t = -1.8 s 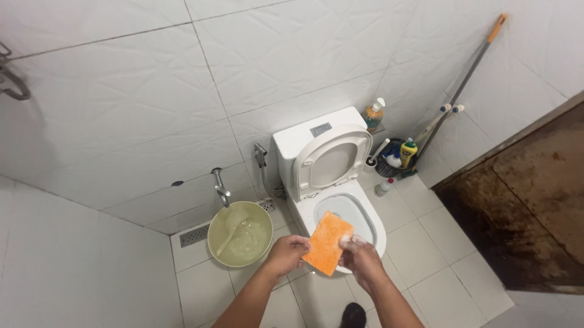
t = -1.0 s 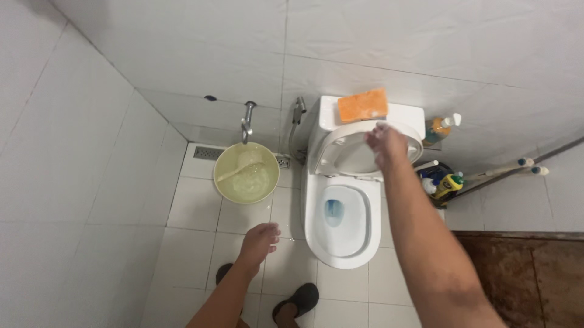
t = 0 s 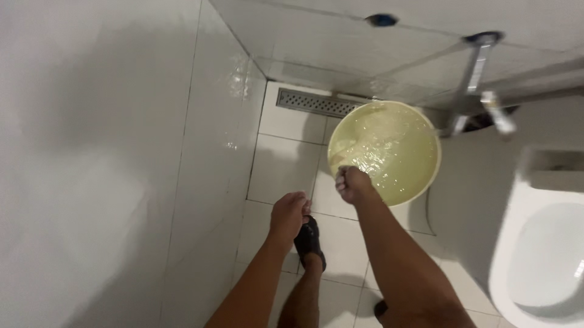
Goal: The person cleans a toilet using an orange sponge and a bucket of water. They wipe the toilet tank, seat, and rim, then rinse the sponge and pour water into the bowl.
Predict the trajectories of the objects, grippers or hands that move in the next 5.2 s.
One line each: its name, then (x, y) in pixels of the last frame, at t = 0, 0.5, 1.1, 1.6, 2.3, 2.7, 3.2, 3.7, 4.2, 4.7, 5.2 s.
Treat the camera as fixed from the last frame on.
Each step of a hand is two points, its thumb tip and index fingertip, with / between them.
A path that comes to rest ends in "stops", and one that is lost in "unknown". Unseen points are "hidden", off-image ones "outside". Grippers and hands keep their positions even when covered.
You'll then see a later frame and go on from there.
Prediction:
cream plastic water dipper: (376, 133) (384, 132) (392, 132) (360, 148) (360, 162) (368, 163) (498, 237) outside outside outside outside
left hand: (304, 197)/(310, 199) (300, 189)/(306, 190) (310, 191)/(316, 192) (317, 198)/(321, 200) (315, 204)/(319, 206) (323, 217)/(326, 222) (418, 276)/(434, 284) outside outside (556, 310)/(548, 303) (417, 235)/(405, 239)
right hand: (344, 171)/(341, 169) (339, 159)/(338, 155) (346, 141)/(348, 141) (356, 185)/(351, 194) (345, 191)/(344, 197) (353, 196)/(350, 206) (453, 283)/(440, 280) outside outside outside (571, 307)/(562, 309)

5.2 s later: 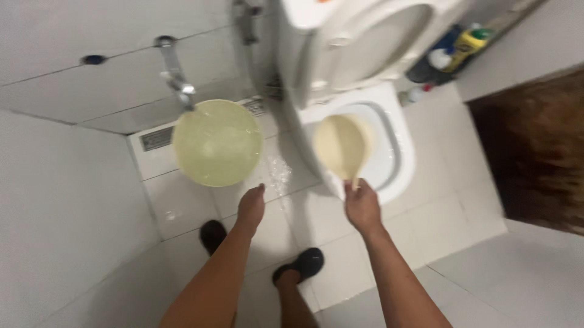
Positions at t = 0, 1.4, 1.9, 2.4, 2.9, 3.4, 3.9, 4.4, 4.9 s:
cream plastic water dipper: (343, 146) (262, 134) (389, 93) (472, 2) outside outside outside outside outside
left hand: (260, 187)/(262, 196) (201, 151)/(222, 160) (282, 102)/(296, 111) (317, 79)/(319, 71) (339, 47)/(330, 38) (403, 17)/outside (392, 18)/outside (385, 14)/outside (347, 67)/(333, 28)
right hand: (348, 181)/(354, 185) (262, 182)/(268, 201) (403, 150)/(417, 180) (517, 88)/(552, 125) outside outside outside outside outside

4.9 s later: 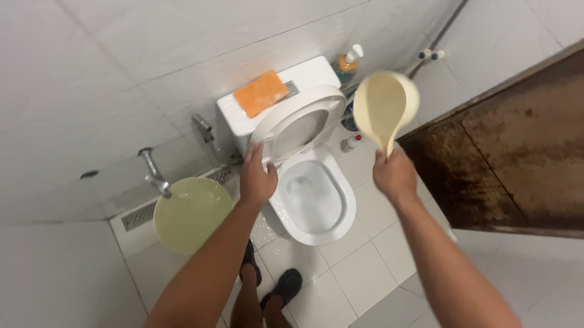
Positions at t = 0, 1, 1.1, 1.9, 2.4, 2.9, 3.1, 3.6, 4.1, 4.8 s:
cream plastic water dipper: (385, 107) (209, 208) (212, 202) (205, 210) (280, 209) (287, 224) (290, 199) (311, 215) (337, 173) (365, 199)
left hand: (270, 162)/(260, 143) (172, 280)/(170, 277) (171, 277)/(171, 275) (184, 263)/(186, 263) (227, 247)/(228, 247) (250, 244)/(251, 245) (255, 239)/(258, 244) (266, 235)/(268, 243) (273, 227)/(273, 230) (274, 231)/(273, 235)
right hand: (380, 149)/(386, 160) (221, 228)/(227, 226) (220, 221)/(226, 219) (207, 232)/(209, 249) (285, 227)/(289, 249) (295, 235)/(299, 249) (296, 216)/(299, 230) (319, 229)/(327, 245) (340, 190)/(343, 201) (375, 227)/(379, 233)

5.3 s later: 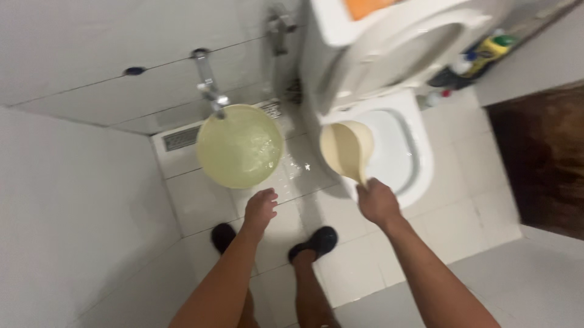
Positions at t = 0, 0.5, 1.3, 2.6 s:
cream plastic water dipper: (347, 149) (271, 142) (290, 170) (404, 118)
left hand: (271, 192)/(273, 192) (215, 201)/(212, 200) (259, 187)/(264, 192) (322, 182)/(322, 187)
right hand: (360, 186)/(367, 191) (271, 175)/(280, 164) (304, 207)/(306, 225) (400, 144)/(396, 168)

